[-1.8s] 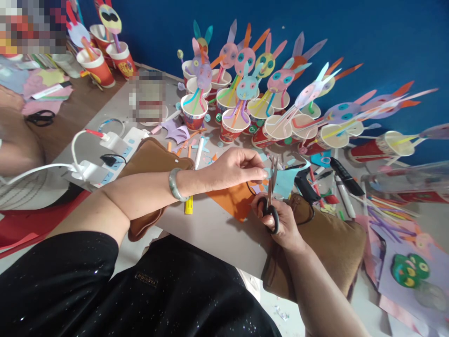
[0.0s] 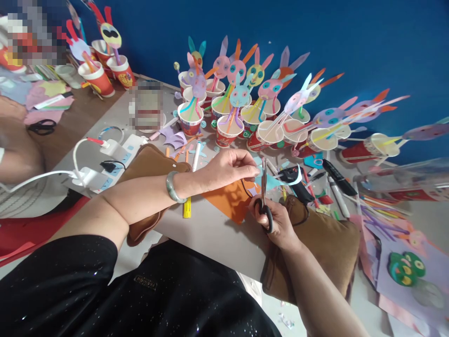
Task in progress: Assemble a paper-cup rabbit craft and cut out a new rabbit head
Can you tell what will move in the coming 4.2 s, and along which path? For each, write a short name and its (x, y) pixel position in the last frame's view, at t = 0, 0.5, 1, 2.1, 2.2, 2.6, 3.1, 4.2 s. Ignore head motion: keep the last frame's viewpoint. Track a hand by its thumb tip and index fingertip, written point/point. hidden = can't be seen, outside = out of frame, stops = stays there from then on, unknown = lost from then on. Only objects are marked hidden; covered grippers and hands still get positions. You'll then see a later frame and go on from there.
black-handled scissors: (263, 198) (263, 197) (289, 187) (280, 190) (279, 191) (282, 191) (278, 197) (274, 192)
small light blue paper cutout: (258, 170) (258, 169) (259, 162) hidden hidden hidden (206, 171) (182, 202)
yellow glue stick: (187, 208) (187, 208) (187, 208) (187, 208) (187, 208) (187, 208) (187, 208) (199, 199)
left hand: (265, 174)/(254, 171) (264, 171)/(254, 171) (262, 162)/(250, 163) (212, 149)/(210, 147) (213, 149)/(211, 147) (213, 151)/(213, 147) (211, 172)/(210, 166) (178, 202)/(184, 203)
right hand: (258, 218)/(260, 220) (258, 217)/(260, 219) (282, 200)/(270, 209) (265, 190)/(272, 204) (265, 189)/(272, 205) (268, 189)/(276, 206) (268, 190)/(275, 205) (261, 188)/(267, 201)

